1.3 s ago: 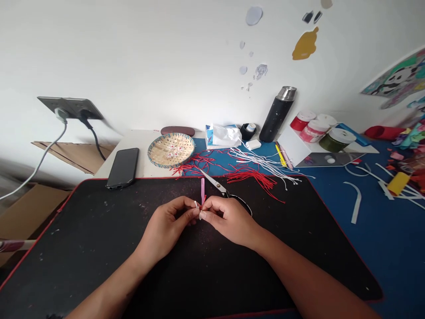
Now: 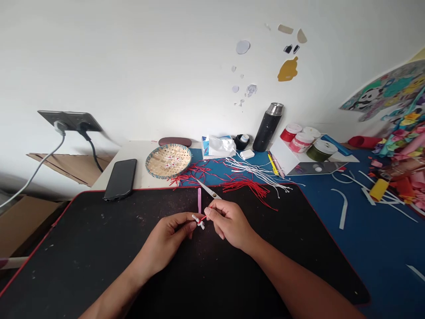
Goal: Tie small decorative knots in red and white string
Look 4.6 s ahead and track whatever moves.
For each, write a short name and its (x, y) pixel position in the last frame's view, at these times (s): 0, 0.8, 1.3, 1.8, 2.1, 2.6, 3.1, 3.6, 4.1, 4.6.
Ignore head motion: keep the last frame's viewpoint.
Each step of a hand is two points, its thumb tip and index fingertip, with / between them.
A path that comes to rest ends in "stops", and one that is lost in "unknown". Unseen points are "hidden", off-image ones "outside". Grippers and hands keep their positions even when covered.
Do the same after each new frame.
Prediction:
red and white knotted string: (200, 222) (200, 220) (198, 219) (194, 217) (186, 209) (197, 216) stops
left hand: (198, 222)/(205, 220) (200, 220)/(199, 229) (201, 219)/(201, 221) (188, 209)/(189, 208) (181, 205)/(184, 203) (193, 216)/(196, 212) (198, 219)/(199, 214) (198, 221)/(195, 224) stops
right hand: (205, 208)/(209, 220) (205, 207)/(210, 219) (208, 203)/(208, 213) (205, 206)/(207, 213) (202, 211)/(205, 219) (197, 220)/(198, 223) (199, 220)/(199, 225) (199, 222)/(200, 225) (199, 219)/(199, 220) (200, 218)/(199, 224)

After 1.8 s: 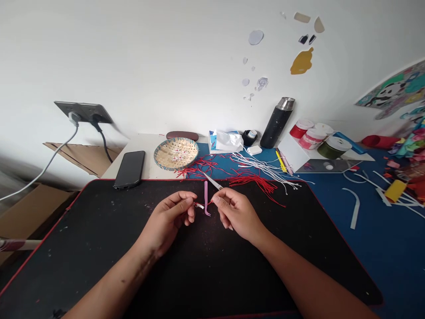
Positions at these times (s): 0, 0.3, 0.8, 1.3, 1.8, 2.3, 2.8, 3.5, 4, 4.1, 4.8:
red and white knotted string: (201, 206) (194, 198) (204, 206) (206, 207) (204, 209) (203, 208) (204, 209) (203, 211) (204, 211) (204, 210) (204, 205)
left hand: (196, 198)/(197, 198) (189, 194)/(192, 193) (201, 205)/(203, 202) (206, 208)/(206, 204) (206, 211)/(202, 214) (207, 210)/(202, 215) (207, 211)/(203, 215) (206, 212)/(203, 218) (206, 209)/(203, 213) (207, 209)/(204, 214) (205, 206)/(202, 211)
right hand: (212, 196)/(214, 204) (210, 201)/(212, 210) (204, 211)/(205, 214) (206, 210)/(206, 215) (206, 213)/(206, 216) (206, 210)/(205, 211) (207, 208)/(206, 215) (207, 211)/(205, 217) (207, 210)/(205, 216) (207, 211)/(205, 217) (207, 206)/(204, 215)

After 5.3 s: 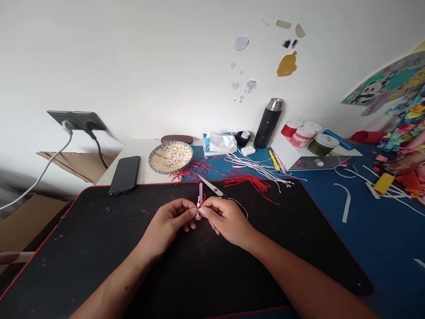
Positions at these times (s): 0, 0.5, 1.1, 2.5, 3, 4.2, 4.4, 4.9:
red and white knotted string: (199, 208) (199, 209) (197, 207) (190, 203) (185, 199) (180, 196) (185, 198) (188, 198)
pink curved tweezers: (201, 198) (201, 198) (201, 198) (201, 198) (201, 198) (201, 220) (201, 221) (206, 220)
left hand: (200, 210)/(198, 214) (201, 209)/(199, 215) (201, 209)/(198, 211) (193, 201)/(192, 206) (187, 197)/(188, 205) (182, 197)/(184, 201) (187, 198)/(189, 204) (192, 199)/(192, 204)
right hand: (201, 208)/(200, 217) (202, 209)/(200, 218) (206, 202)/(203, 209) (203, 208)/(199, 211) (207, 208)/(203, 213) (195, 208)/(199, 214) (197, 216)/(201, 221) (199, 210)/(204, 220)

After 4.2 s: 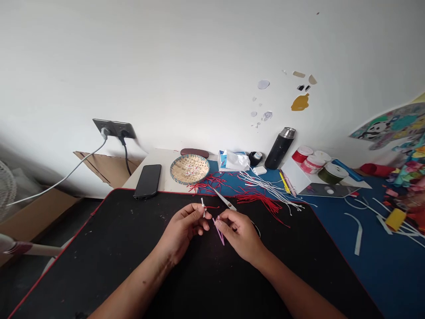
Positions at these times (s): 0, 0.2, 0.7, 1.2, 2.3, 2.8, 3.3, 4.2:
red and white knotted string: (204, 206) (207, 209) (209, 209) stops
pink curved tweezers: (219, 231) (219, 233) (224, 232) (228, 229) (229, 224) (226, 224) (226, 223) (228, 219)
left hand: (208, 207)/(206, 212) (211, 209)/(209, 215) (214, 210)/(212, 216) (214, 211)/(213, 212) (216, 213)/(213, 213) stops
right hand: (215, 219)/(217, 226) (216, 227)/(218, 233) (219, 222)/(221, 233) (224, 215)/(223, 228) (227, 212)/(221, 225) (225, 214)/(221, 225) (221, 221)/(220, 222) (226, 218)/(224, 218)

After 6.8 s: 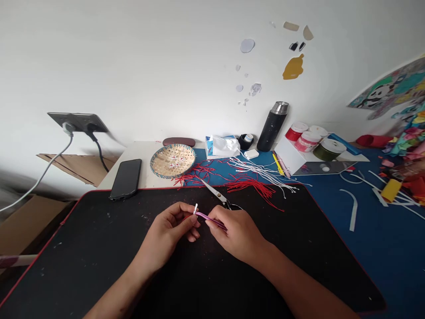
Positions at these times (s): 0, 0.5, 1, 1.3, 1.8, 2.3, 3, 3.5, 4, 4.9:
pink curved tweezers: (214, 222) (215, 222) (211, 231) (213, 239) (218, 221) (217, 217) (217, 217) (208, 229) (212, 223) (215, 220)
left hand: (202, 216)/(199, 214) (202, 218)/(200, 217) (196, 216)/(198, 210) (198, 216)/(201, 211) (204, 215)/(204, 213) (202, 210)/(201, 209) (202, 209)/(202, 210) (195, 210)/(196, 205) (200, 206)/(200, 208) (197, 210)/(198, 211)
right hand: (210, 221)/(214, 227) (210, 221)/(214, 228) (200, 219)/(207, 224) (203, 219)/(208, 227) (214, 221)/(216, 225) (212, 216)/(217, 221) (211, 217)/(216, 223) (195, 211)/(204, 220) (202, 217)/(210, 223) (210, 218)/(216, 226)

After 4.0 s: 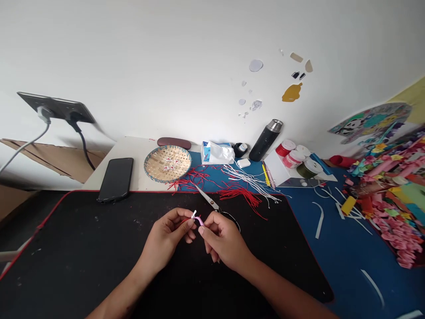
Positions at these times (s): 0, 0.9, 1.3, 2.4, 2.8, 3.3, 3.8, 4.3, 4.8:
pink curved tweezers: (207, 232) (209, 229) (209, 229) (207, 237) (201, 246) (205, 240) (208, 233) (210, 234) (216, 220)
right hand: (198, 227)/(204, 232) (205, 227)/(210, 234) (205, 228)/(210, 234) (199, 230)/(204, 235) (193, 226)/(195, 236) (197, 225)/(200, 234) (202, 231)/(204, 237) (204, 233)/(206, 238) (210, 215)/(211, 222)

